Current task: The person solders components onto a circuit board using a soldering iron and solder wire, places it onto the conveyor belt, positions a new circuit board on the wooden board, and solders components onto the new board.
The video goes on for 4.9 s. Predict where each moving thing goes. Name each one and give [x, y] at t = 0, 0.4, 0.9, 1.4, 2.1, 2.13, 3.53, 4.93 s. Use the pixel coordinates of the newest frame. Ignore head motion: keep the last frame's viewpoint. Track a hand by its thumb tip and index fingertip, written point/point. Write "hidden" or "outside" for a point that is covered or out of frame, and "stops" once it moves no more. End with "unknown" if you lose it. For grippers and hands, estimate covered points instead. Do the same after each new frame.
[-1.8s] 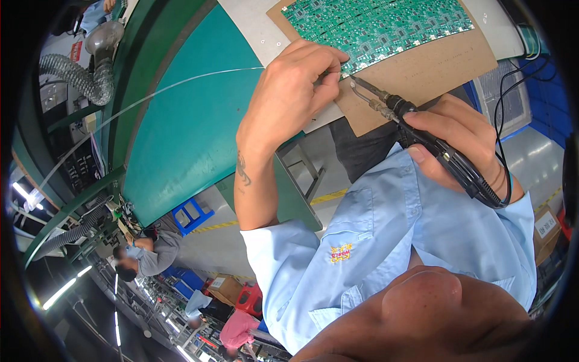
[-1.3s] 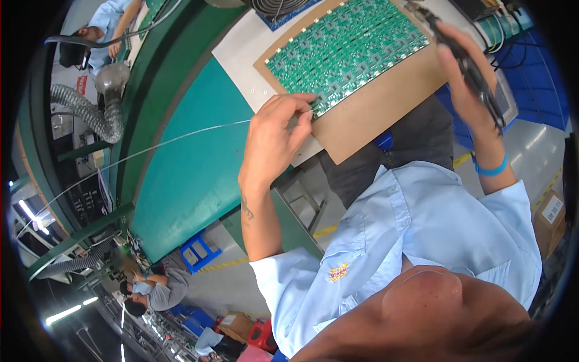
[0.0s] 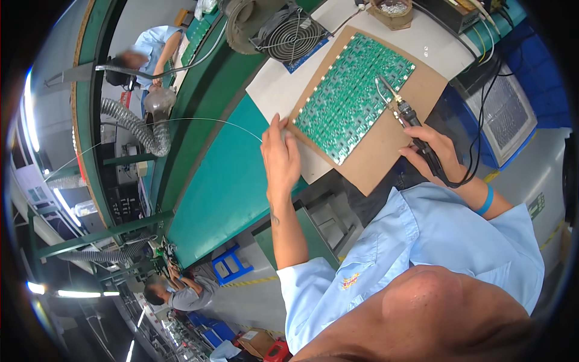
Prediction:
green circuit board panel: [353, 97] [347, 123] [338, 147] [340, 158] [362, 132] [361, 130] [348, 118] [343, 111]
brown wooden board: [364, 107] [362, 129] [353, 139] [353, 145] [362, 125] [361, 124] [344, 112] [338, 105]
black soldering iron: [417, 132] [423, 129] [416, 122] [424, 118] [462, 82] [461, 80] [441, 98] [437, 93]
thin silver solder wire: [185, 119] [205, 168] [228, 187] [190, 149] [204, 168] [213, 166] stops
left hand: [289, 138]/[279, 117] [311, 188]/[294, 174] [316, 213]/[306, 203] [340, 224]/[330, 206] [396, 195]/[389, 171] [398, 195]/[393, 171] [415, 141]/[416, 139] [345, 163]/[312, 141]
right hand: [405, 152]/[405, 132] [419, 147]/[420, 129] [411, 131]/[411, 116] [416, 121]/[416, 101] [443, 103]/[443, 77] [441, 103]/[440, 78] [418, 128]/[411, 89] [411, 125]/[404, 87]

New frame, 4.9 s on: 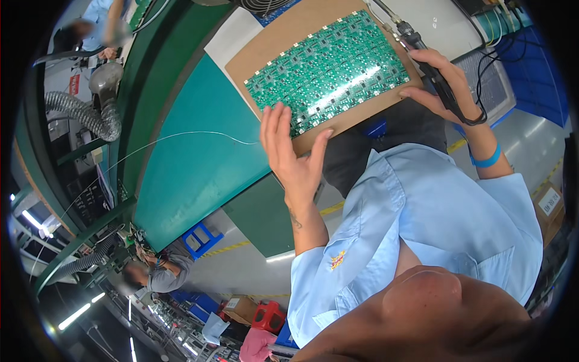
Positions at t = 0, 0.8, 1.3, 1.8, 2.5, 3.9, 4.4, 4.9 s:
black soldering iron: [424, 60] [428, 63] [440, 84] [446, 50] hidden outside stops
left hand: [328, 132]/[291, 108] [302, 147]/[167, 6] [296, 121]/outside [302, 135]/[207, 35] [272, 136]/[189, 49] unknown
right hand: [406, 95]/[408, 55] [405, 96]/[408, 53] [407, 96]/[409, 54] [446, 69]/[438, 38] outside unknown

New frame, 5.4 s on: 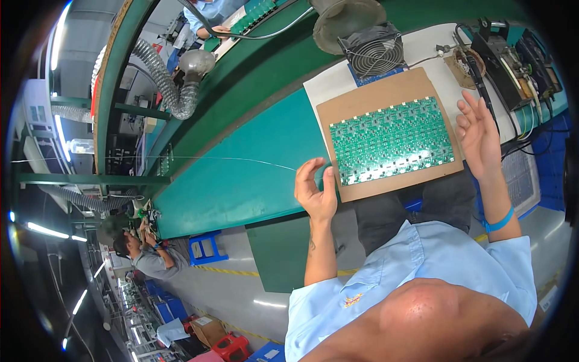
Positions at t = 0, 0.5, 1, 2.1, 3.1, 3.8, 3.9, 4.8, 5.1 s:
black soldering iron: [475, 72] [475, 72] [509, 97] [496, 103] [486, 147] [474, 156] [474, 156] [485, 170] [490, 165]
thin silver solder wire: [213, 157] [214, 133] [234, 166] [227, 154] [292, 181] [395, 221] [408, 223] [429, 207] [239, 189]
left hand: [330, 171]/[316, 160] [322, 172]/[310, 165] [319, 171]/[310, 166] [318, 172]/[309, 165] [301, 188]/[304, 178] [396, 217]/[402, 213] [407, 219]/[413, 215] [440, 204]/[445, 199] [432, 195]/[436, 190]
right hand: [477, 104]/[463, 94] [489, 95]/[471, 88] [534, 130]/[517, 99] [485, 101]/[488, 85] [475, 149]/[477, 127] [452, 179]/[458, 144] [452, 178]/[459, 145] [451, 198]/[463, 164] [457, 188]/[466, 158]

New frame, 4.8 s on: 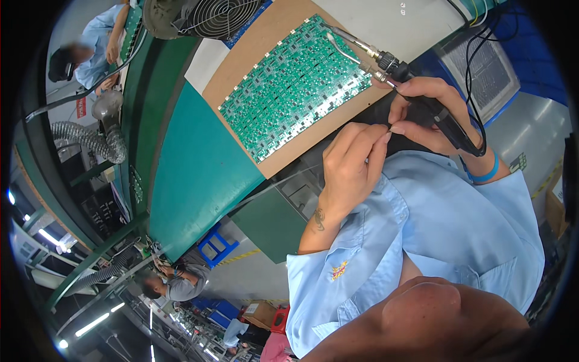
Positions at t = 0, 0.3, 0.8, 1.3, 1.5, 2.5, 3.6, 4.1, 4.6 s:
black soldering iron: [418, 93] [423, 83] [453, 94] [454, 129] [451, 132] [443, 131] [443, 132] [444, 134] [452, 132]
thin silver solder wire: [387, 130] [190, 199] [169, 130] [179, 130] [179, 135] [176, 139] [178, 134] [178, 120] [178, 138]
left hand: [383, 139]/[385, 132] [367, 133]/[369, 126] [337, 93]/[336, 87] [347, 89]/[344, 92] [347, 89]/[344, 91] [346, 88]/[342, 89] [349, 88]/[351, 81] stops
right hand: [392, 132]/[387, 86] [397, 115]/[392, 74] [443, 115]/[439, 78] [446, 144]/[440, 115] [443, 146]/[436, 118] [431, 143]/[425, 118] [432, 143]/[426, 118] [432, 145]/[426, 119] [441, 148]/[436, 117]

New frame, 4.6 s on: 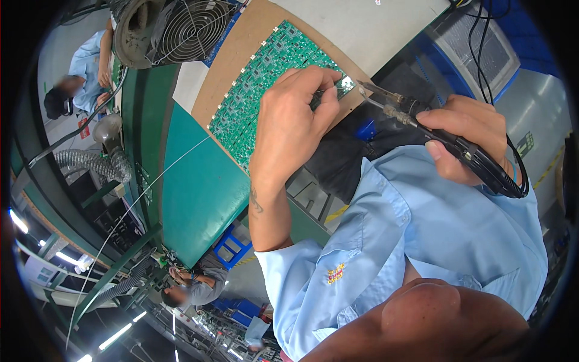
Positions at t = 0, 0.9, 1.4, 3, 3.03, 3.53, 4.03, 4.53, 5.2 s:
black soldering iron: [443, 134] [422, 147] hidden [425, 142] [424, 143] [410, 155] [402, 153] [401, 153] [401, 158]
thin silver solder wire: [167, 169] [166, 174] [161, 155] [171, 195] [172, 195] [168, 179] [168, 178] [173, 182] [167, 172]
left hand: [331, 96]/[332, 88] [319, 108]/[321, 97] [320, 106]/[320, 98] [295, 114]/[291, 112] [295, 115]/[291, 113] [309, 115]/[308, 112] [311, 117]/[310, 114] [314, 116]/[315, 109] [311, 115]/[314, 107]
right hand: [432, 152]/[423, 119] [409, 159]/[398, 134] unknown

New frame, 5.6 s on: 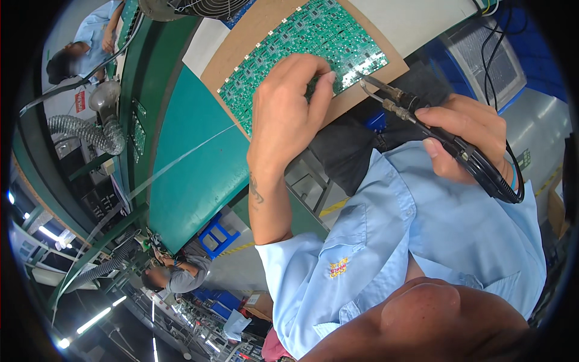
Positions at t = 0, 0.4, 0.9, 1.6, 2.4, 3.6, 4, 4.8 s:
black soldering iron: [441, 132] [435, 137] [423, 142] [414, 142] [413, 145] [413, 139] [421, 140] outside
thin silver solder wire: [176, 161] [185, 179] [186, 176] [177, 148] [175, 139] hidden [178, 147] [170, 178]
left hand: [326, 84]/[326, 80] [310, 98]/[302, 94] [313, 100]/[312, 97] [317, 98]/[318, 96] [324, 95]/[328, 89] unknown
right hand: [425, 142]/[419, 116] [422, 148]/[413, 119] [409, 152]/[399, 128] [400, 151]/[390, 126] [399, 153]/[389, 129] [399, 150]/[389, 125] [408, 149]/[397, 122] outside

